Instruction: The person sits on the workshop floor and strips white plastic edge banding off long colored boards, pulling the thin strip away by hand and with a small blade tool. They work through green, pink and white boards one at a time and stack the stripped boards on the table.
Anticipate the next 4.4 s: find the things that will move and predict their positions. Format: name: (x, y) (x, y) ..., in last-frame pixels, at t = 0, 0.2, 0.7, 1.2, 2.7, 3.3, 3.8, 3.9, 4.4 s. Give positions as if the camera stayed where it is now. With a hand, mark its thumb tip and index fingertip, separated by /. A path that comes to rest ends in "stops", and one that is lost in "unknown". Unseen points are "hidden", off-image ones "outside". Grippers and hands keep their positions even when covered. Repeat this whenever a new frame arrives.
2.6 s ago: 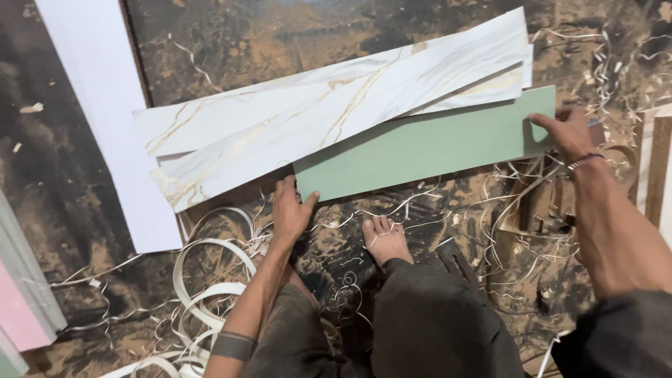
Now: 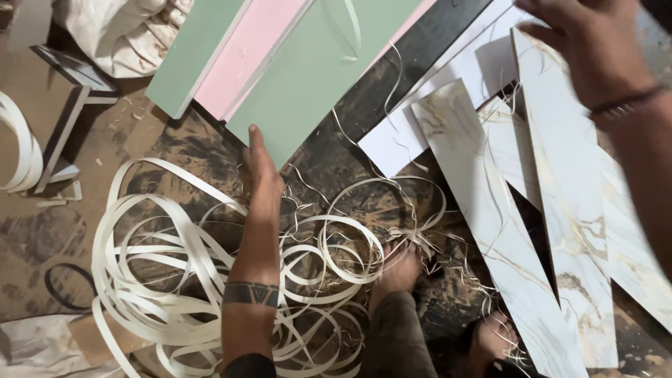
wide green board: (313, 65) (315, 66) outside stops
white marble-patterned board: (494, 226) (494, 226) (458, 181) (517, 259) stops
bunch of thin white trimmings: (412, 236) (412, 236) (412, 236) (412, 236) (441, 212) outside outside outside hidden
left hand: (251, 126)/(247, 142) (264, 124)/(254, 141) (420, 244)/(428, 205) (358, 246)/(366, 223) (438, 197)/(436, 197) outside outside outside/(594, 333) (508, 351)/(530, 298)
right hand: (553, 24)/(547, 13) (578, 134)/(575, 119) (476, 238)/(493, 213) (418, 259)/(426, 222) (467, 298)/(462, 292) outside outside outside outside

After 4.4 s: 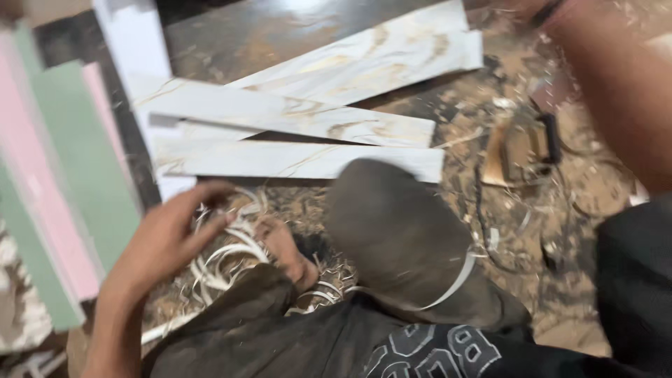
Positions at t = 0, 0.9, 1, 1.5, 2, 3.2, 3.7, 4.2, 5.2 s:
white marble-patterned board: (297, 161) (297, 161) (297, 161) (297, 161) (297, 161) (297, 161) (297, 161) (340, 123) (317, 57)
white marble-patterned board: (286, 112) (286, 112) (286, 112) (286, 112) (289, 120) (346, 69) (344, 52) (347, 50) hidden
white marble-patterned board: (336, 65) (336, 65) (336, 65) (336, 65) (336, 65) (314, 44) (254, 31) (233, 30) hidden
short white edge banding strip: hidden hidden hidden (207, 105) (160, 118) (187, 108) (192, 104) (151, 97) hidden
left hand: (231, 226)/(227, 193) (158, 183)/(179, 184) (145, 141)/(152, 136) (156, 108)/(189, 157) (130, 105)/(154, 141) (168, 119)/(174, 145) (169, 88)/(169, 117) (108, 76)/(115, 109) (179, 126)/(196, 125)
right hand: (404, 54)/(377, 8) (432, 170)/(421, 179) (417, 160)/(405, 169) (325, 98)/(331, 56) (342, 143)/(339, 105) (360, 96)/(329, 44) (342, 103)/(323, 50) (340, 146)/(305, 127) (303, 80)/(305, 88)

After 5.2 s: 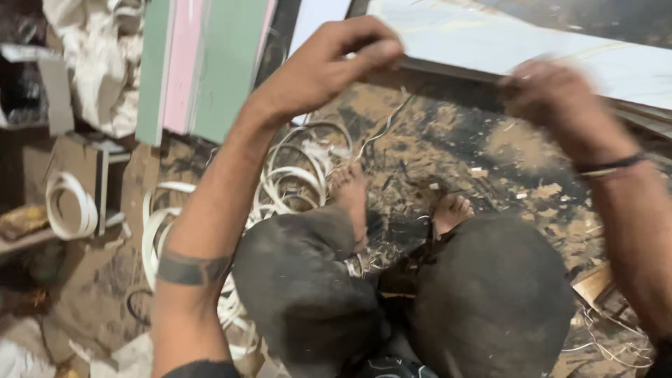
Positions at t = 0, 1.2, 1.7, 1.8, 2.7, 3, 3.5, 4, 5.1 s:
plain white board: (318, 23) (318, 23) (318, 23) (318, 23) (318, 23) (318, 23) (318, 23) (323, 11) (428, 98)
short white edge banding strip: hidden (483, 87) (407, 117) (406, 116) (389, 161) (449, 145) (421, 140) hidden hidden
thin white edge banding strip: hidden (262, 90) (265, 82) (267, 89) (313, 102) (432, 93) (425, 134) hidden hidden
left hand: (386, 55)/(391, 59) (268, 119)/(264, 123) (278, 119)/(277, 108) (279, 122)/(280, 124) (373, 118)/(399, 118) (374, 110)/(398, 104) (392, 129)/(401, 104) (335, 98)/(287, 56) (310, 203)/(301, 141)
right hand: (519, 77)/(509, 85) (497, 78)/(495, 81) (420, 159)/(385, 139) (417, 153)/(381, 135) (380, 109)/(374, 109) (533, 105)/(533, 78) (429, 135)/(424, 130) unknown

